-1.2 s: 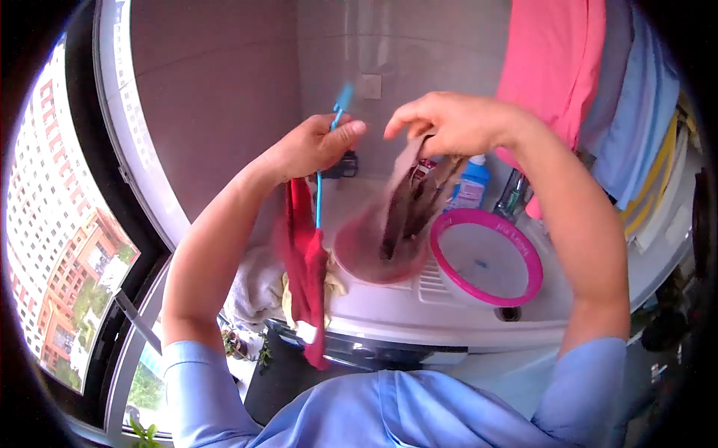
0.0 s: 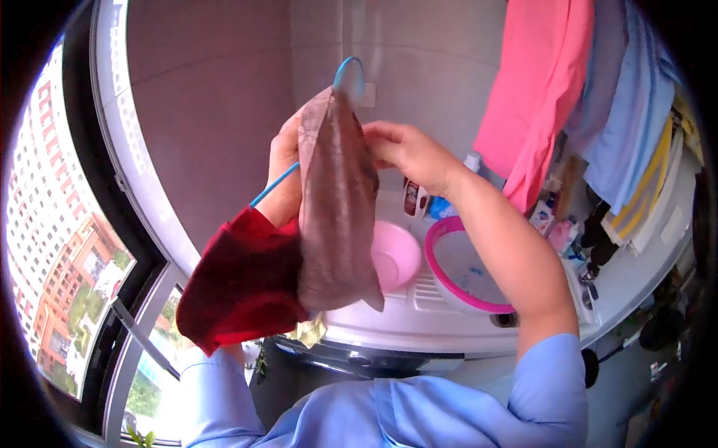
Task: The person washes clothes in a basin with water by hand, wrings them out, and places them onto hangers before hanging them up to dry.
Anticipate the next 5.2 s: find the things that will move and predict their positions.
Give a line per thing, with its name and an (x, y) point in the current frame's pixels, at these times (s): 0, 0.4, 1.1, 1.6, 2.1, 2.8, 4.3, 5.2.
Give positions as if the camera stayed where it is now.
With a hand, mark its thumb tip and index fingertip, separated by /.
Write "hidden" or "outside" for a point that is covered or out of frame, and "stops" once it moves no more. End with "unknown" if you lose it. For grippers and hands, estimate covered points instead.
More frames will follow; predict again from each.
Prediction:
blue plastic hanger: (294, 168) (330, 153) (320, 158) (325, 170) (363, 169) (390, 151) hidden hidden
dark red underwear: (241, 286) (296, 289) (232, 294) (272, 311) (400, 288) (402, 243) hidden hidden
beige underwear: (339, 202) (364, 199) (366, 120) (358, 127) (293, 177) (312, 169) outside outside
left hand: (314, 116)/(334, 115) (346, 103)/(362, 93) (317, 93)/(330, 137) (301, 95)/(317, 165) (332, 106)/(348, 101) (368, 102)/(373, 99) (165, 168)/(147, 129) (168, 173)/(167, 169)
right hand: (362, 137)/(350, 135) (388, 178)/(389, 150) (365, 112)/(368, 92) (353, 148)/(337, 132) (403, 222)/(366, 234) (455, 238)/(453, 221) unknown

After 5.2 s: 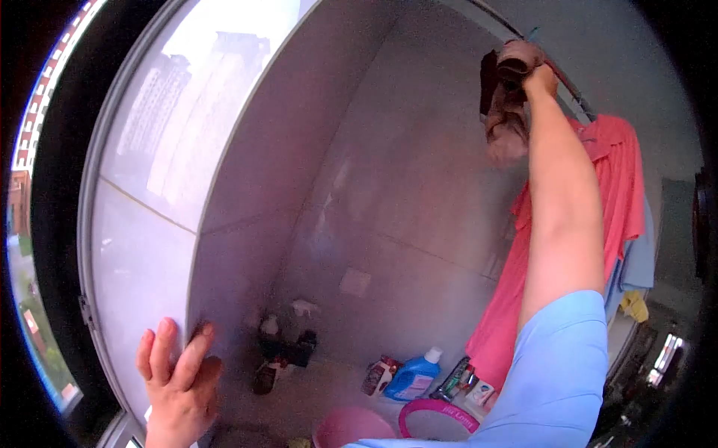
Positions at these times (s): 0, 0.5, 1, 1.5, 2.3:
dark red underwear: (490, 81) (526, 107) hidden hidden hidden
beige underwear: (510, 101) (483, 101) hidden hidden hidden
left hand: (201, 376)/(205, 375) (199, 376)/(204, 374) (197, 363)/(208, 353) outside outside
right hand: (534, 64)/(535, 66) (552, 89)/(558, 94) (530, 413)/(518, 387) unknown

